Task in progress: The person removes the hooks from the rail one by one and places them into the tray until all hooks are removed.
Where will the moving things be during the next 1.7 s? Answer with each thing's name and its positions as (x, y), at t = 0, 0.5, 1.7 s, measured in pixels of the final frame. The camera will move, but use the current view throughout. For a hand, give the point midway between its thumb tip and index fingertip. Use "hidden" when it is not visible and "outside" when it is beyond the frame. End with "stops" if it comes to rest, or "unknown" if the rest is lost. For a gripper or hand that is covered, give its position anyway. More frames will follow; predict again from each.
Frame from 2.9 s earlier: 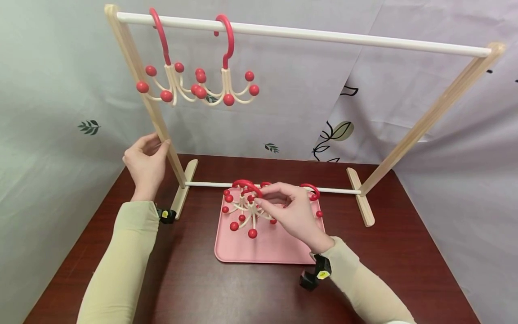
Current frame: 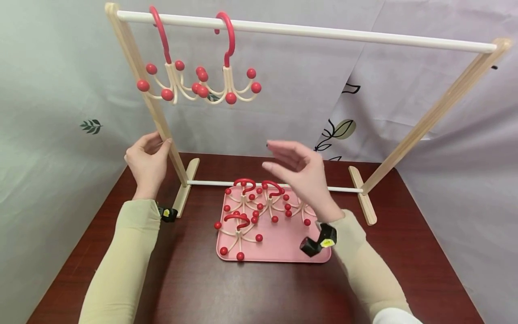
right hand: (265, 155) (260, 84) (221, 42)

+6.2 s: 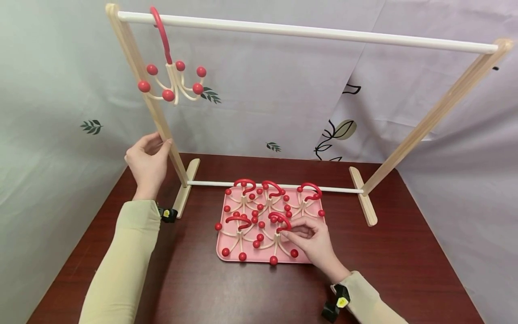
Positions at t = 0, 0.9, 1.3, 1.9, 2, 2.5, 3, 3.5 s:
right hand: (282, 233) (279, 231) (285, 219) (293, 182) (291, 176) (268, 142) (215, 79) (177, 43)

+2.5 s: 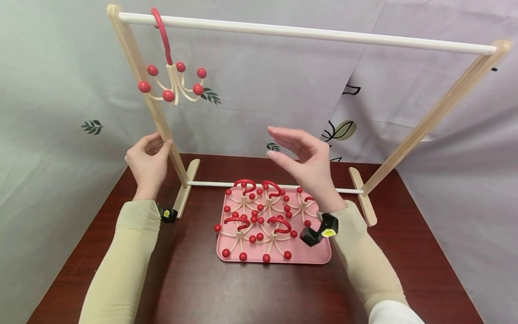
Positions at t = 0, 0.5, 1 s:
right hand: (268, 142) (215, 80) (178, 44)

